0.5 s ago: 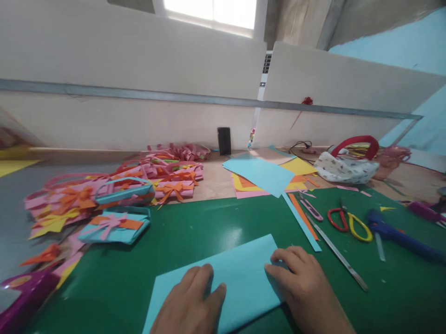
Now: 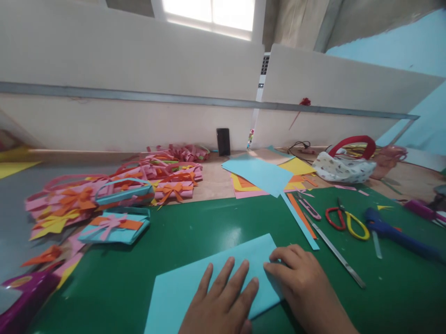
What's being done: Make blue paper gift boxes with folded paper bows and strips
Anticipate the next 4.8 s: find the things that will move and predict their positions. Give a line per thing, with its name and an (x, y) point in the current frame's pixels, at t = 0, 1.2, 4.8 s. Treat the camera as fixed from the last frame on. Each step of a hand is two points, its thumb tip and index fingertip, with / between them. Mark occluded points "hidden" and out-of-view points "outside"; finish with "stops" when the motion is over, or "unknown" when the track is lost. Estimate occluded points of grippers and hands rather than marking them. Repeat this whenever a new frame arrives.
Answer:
light blue folded paper sheet: (217, 283) (221, 280) (229, 282)
left hand: (248, 312)/(260, 286) (244, 314)/(259, 286) (243, 332)/(249, 308)
right hand: (280, 264)/(265, 271) (298, 331)/(286, 297) (268, 308)/(245, 283)

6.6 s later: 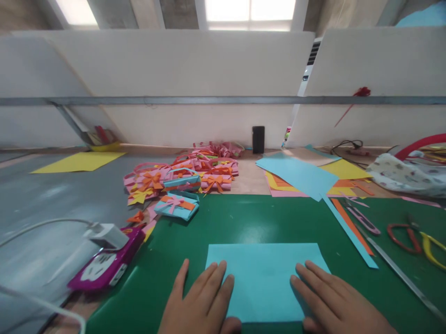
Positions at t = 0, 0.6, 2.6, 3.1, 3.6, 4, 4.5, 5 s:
light blue folded paper sheet: (265, 279) (266, 261) (244, 258) (258, 251) (271, 245) (257, 216) (252, 221) (260, 226)
left hand: (237, 321)/(234, 282) (239, 260)/(232, 254) unknown
right hand: (302, 316)/(293, 285) (305, 256)/(306, 265) (313, 321)/outside unknown

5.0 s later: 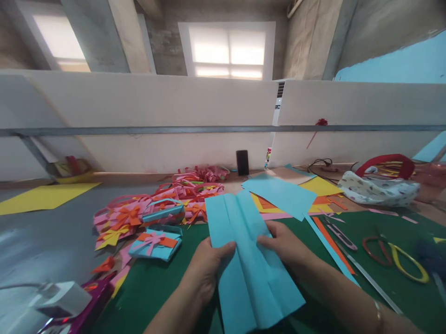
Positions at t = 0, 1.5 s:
left hand: (240, 243)/(236, 235) (229, 251)/(230, 236)
right hand: (254, 239)/(248, 232) (273, 233)/(262, 229)

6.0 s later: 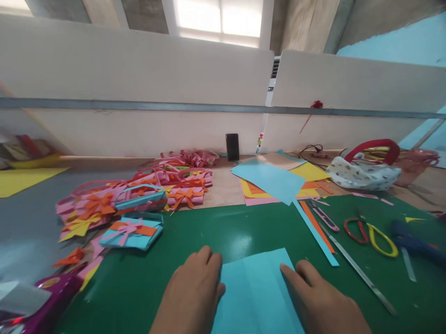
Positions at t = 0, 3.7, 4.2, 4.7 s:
light blue folded paper sheet: (254, 295) (234, 299) (234, 295) (230, 300)

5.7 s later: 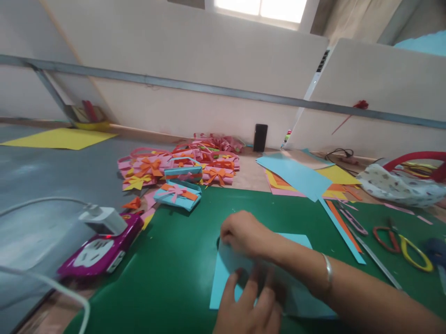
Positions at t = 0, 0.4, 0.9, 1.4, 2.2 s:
left hand: (272, 301)/(280, 291) (274, 304)/(280, 289) (274, 304)/(283, 288) (272, 315)/(283, 289) (276, 322)/(288, 293)
right hand: (231, 238)/(226, 243) (233, 236)/(227, 242) (243, 222)/(237, 226) (248, 212)/(244, 215) (305, 213)/(299, 217)

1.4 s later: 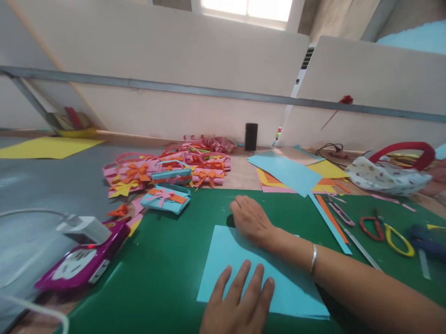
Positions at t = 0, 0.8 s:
right hand: (239, 211)/(234, 214) (294, 209)/(288, 213)

